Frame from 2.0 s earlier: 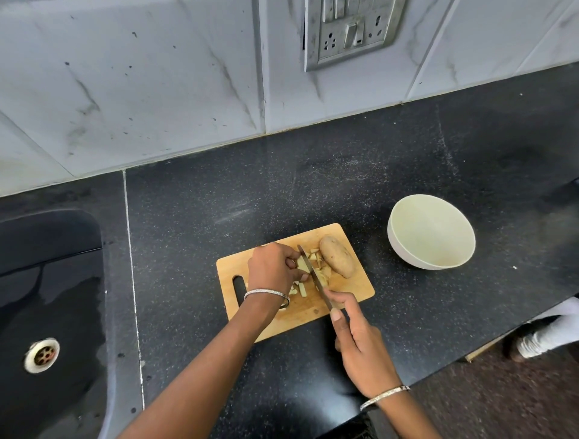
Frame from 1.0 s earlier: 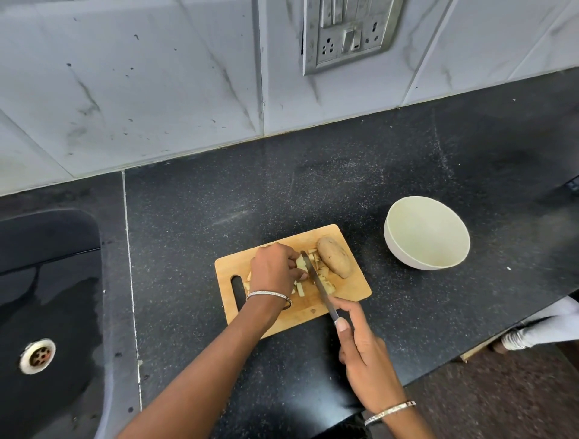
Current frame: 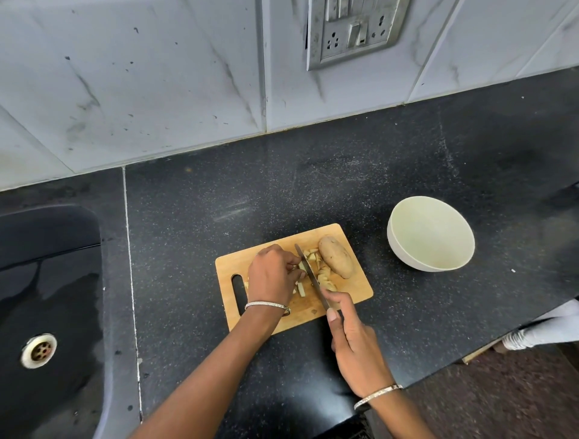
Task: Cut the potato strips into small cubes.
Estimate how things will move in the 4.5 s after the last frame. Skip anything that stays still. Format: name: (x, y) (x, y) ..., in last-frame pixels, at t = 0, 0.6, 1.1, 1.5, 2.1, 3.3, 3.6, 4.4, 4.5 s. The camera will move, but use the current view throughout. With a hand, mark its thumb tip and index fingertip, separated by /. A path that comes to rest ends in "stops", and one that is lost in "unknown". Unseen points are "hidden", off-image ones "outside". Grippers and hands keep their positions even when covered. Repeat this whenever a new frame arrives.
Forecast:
steel kitchen knife: (319, 291) (316, 290) (336, 287) (325, 289) (317, 306) (357, 299) (337, 297) (320, 293) (318, 293)
bunch of chopped potato pieces: (303, 270) (302, 269) (300, 263) (295, 264) (298, 268) (291, 270) (289, 274) (278, 281) (278, 281)
left hand: (302, 269)/(299, 259) (302, 267)/(297, 255) (311, 264)/(302, 242) (303, 264)/(297, 251) (295, 286)/(309, 268) (294, 290)/(293, 286) (278, 289)/(287, 274) (278, 313)/(260, 268) (277, 313)/(261, 268)
right hand: (329, 310)/(318, 292) (323, 309)/(314, 292) (350, 306)/(339, 284) (338, 300)/(329, 281) (328, 308)/(317, 291) (376, 326)/(361, 298) (349, 316)/(334, 296) (334, 314)/(319, 295) (331, 314)/(317, 294)

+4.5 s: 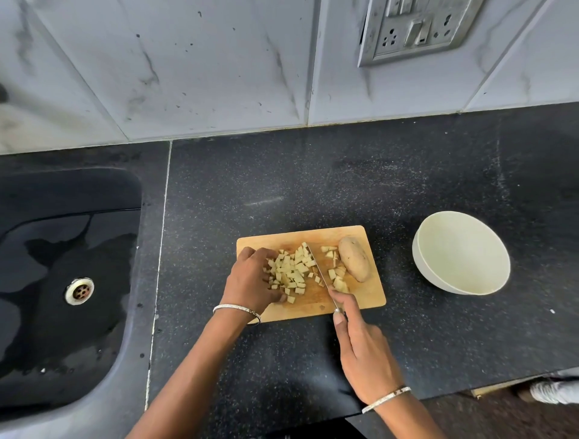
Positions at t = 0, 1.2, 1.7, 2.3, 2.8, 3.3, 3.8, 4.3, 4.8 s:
steel kitchen knife: (328, 290) (323, 293) (321, 303) (381, 304) (385, 310) (382, 312) (365, 312) (353, 314) (347, 319)
bunch of chopped potato pieces: (290, 270) (292, 282) (296, 289) (297, 288) (279, 266) stops
left hand: (285, 301)/(277, 255) (286, 283)/(292, 255) (296, 272)/(311, 254) (301, 254)/(299, 251) (354, 296)/(355, 272) (334, 287)/(336, 274) (323, 292)/(326, 279) (316, 290)/(316, 268) (313, 287)/(317, 274)
right hand: (337, 313)/(327, 291) (330, 321)/(321, 298) (333, 327)/(322, 306) (396, 341)/(387, 317) (396, 347)/(391, 321) (391, 349)/(386, 325) (375, 346)/(368, 324) (363, 345)/(356, 324) (356, 351)/(349, 330)

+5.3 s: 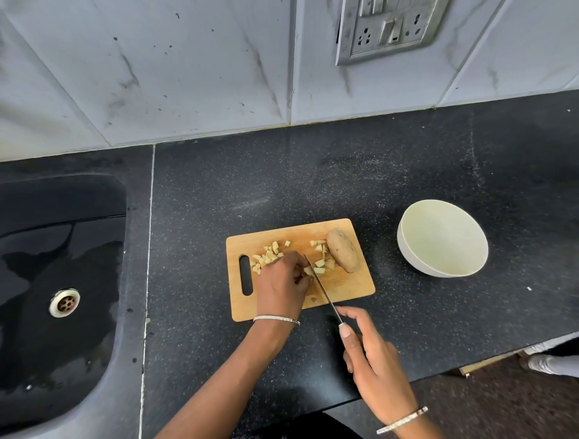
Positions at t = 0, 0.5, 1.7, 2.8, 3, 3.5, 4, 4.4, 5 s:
steel kitchen knife: (330, 302) (329, 302) (315, 291) (336, 303) (339, 302) (346, 294) (348, 300) (353, 295) (339, 296)
bunch of chopped potato pieces: (267, 258) (267, 258) (267, 258) (267, 258) (267, 258) (280, 269) (293, 279) (267, 261) (267, 261)
left hand: (310, 278)/(307, 267) (305, 278)/(305, 265) (302, 276)/(305, 267) (307, 273)/(307, 260) (296, 266)/(299, 264) (302, 272)/(300, 264) (287, 265)/(291, 260) (316, 271)/(313, 267) (312, 270)/(308, 266)
right hand: (343, 330)/(332, 314) (344, 324)/(340, 330) (322, 307)/(324, 320) (355, 326)/(349, 341) (354, 323)/(347, 341) (363, 319)/(354, 334) (369, 325)/(359, 338) (372, 316)/(360, 335) (359, 317)/(353, 331)

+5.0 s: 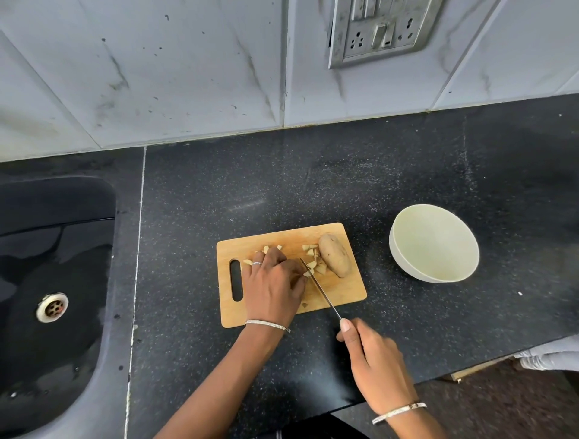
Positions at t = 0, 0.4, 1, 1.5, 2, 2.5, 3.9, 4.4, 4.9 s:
steel kitchen knife: (329, 302) (330, 302) (335, 301) (347, 297) (342, 296) (331, 298) (340, 292) (348, 291) (331, 289)
left hand: (303, 275)/(299, 271) (304, 273)/(302, 269) (295, 272)/(291, 270) (308, 267)/(302, 271) (321, 265)/(312, 257) (300, 266)/(296, 261) (299, 245)/(308, 241) (304, 253)/(301, 253) (300, 253)/(297, 249)
right hand: (349, 324)/(343, 337) (349, 322)/(339, 338) (353, 316)/(348, 346) (365, 318)/(355, 342) (360, 316)/(350, 337) (352, 319)/(341, 340) (360, 317)/(351, 333) (366, 315)/(356, 336) (350, 309)/(340, 328)

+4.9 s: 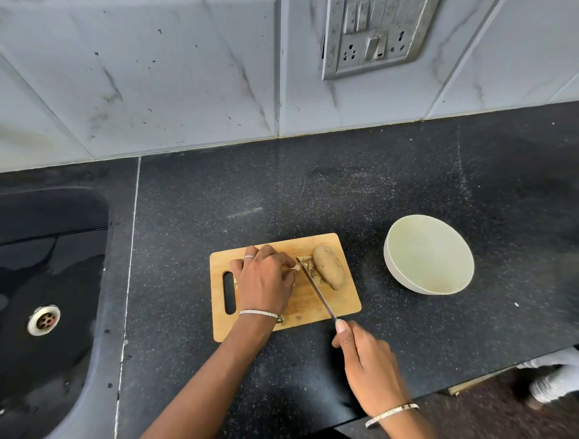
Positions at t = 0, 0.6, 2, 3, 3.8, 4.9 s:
steel kitchen knife: (325, 302) (314, 302) (327, 296) (310, 299) (324, 307) (328, 299)
left hand: (294, 265)/(291, 261) (287, 264)/(289, 266) (287, 262)/(283, 258) (272, 262)/(275, 268) (287, 248)/(293, 245) (296, 257)/(295, 258)
right hand: (344, 324)/(334, 342) (325, 320)/(322, 331) (345, 312)/(334, 341) (316, 316)/(317, 316) (342, 326)/(343, 341) (344, 317)/(332, 345)

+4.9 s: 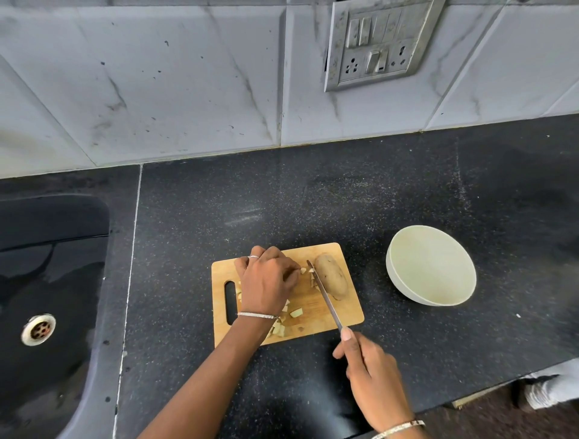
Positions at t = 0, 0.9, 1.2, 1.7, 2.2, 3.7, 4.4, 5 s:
steel kitchen knife: (332, 310) (322, 311) (319, 308) (315, 322) (314, 316) (355, 321) (348, 321) (327, 319)
left hand: (298, 267)/(297, 267) (291, 266)/(292, 266) (286, 268)/(292, 269) (279, 268)/(282, 271) (288, 273)/(291, 266) (310, 276)/(319, 269) (309, 268)/(293, 273) (300, 266)/(298, 270)
right hand: (348, 328)/(336, 357) (337, 325)/(326, 348) (332, 323)/(328, 343) (332, 335)/(329, 367) (327, 328)/(324, 354) (371, 345)/(358, 369) (364, 344)/(352, 368) (335, 335)/(326, 361)

